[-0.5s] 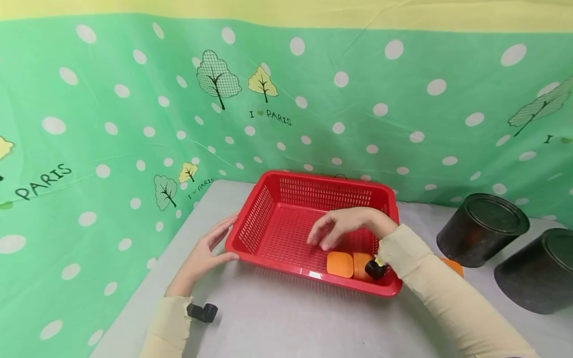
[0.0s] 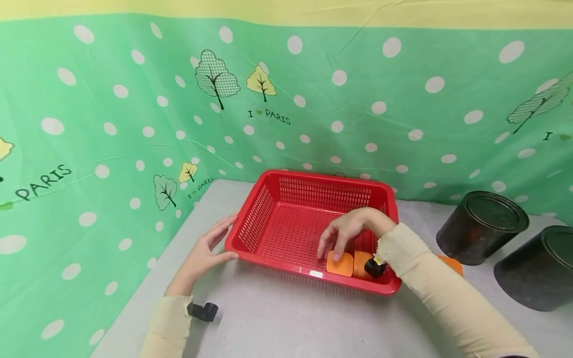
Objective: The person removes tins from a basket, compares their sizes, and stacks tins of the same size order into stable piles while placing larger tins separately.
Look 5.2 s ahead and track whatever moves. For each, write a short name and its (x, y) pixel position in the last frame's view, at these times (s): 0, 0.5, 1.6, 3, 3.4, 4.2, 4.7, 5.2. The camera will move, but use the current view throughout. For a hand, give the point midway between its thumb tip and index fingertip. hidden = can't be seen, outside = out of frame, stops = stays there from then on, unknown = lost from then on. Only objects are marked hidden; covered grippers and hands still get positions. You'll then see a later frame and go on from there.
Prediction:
small orange square tin: (340, 264) (337, 263) (324, 255) (420, 213) (455, 241) (456, 264) stops
right hand: (323, 261) (330, 265) (320, 253) (423, 210) (460, 239) (462, 260) (466, 250) (445, 238)

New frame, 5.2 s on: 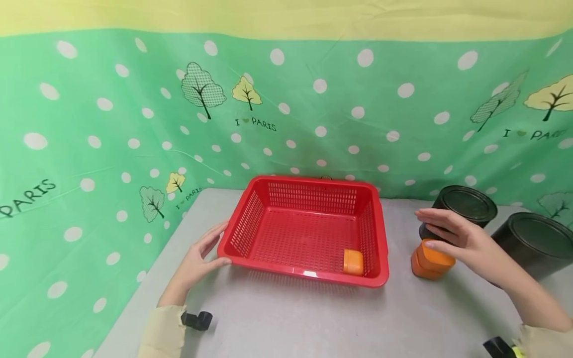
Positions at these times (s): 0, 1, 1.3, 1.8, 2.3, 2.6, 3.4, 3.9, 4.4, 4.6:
small orange square tin: (353, 262) (353, 262) (353, 262) (353, 262) (353, 262) (353, 262) (353, 267) (356, 269) (352, 270) (336, 266)
right hand: (424, 231) (328, 199) (309, 194) (302, 219) (326, 257) (331, 259) (334, 264) (336, 268) (338, 270) (328, 263)

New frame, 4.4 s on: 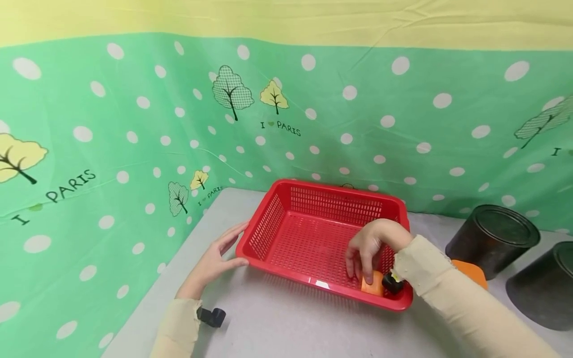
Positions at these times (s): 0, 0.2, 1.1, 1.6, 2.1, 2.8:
small orange square tin: (372, 283) (355, 278) (348, 240) (393, 233) (459, 252) hidden
right hand: (356, 282) (346, 274) (344, 241) (389, 235) (455, 251) unknown

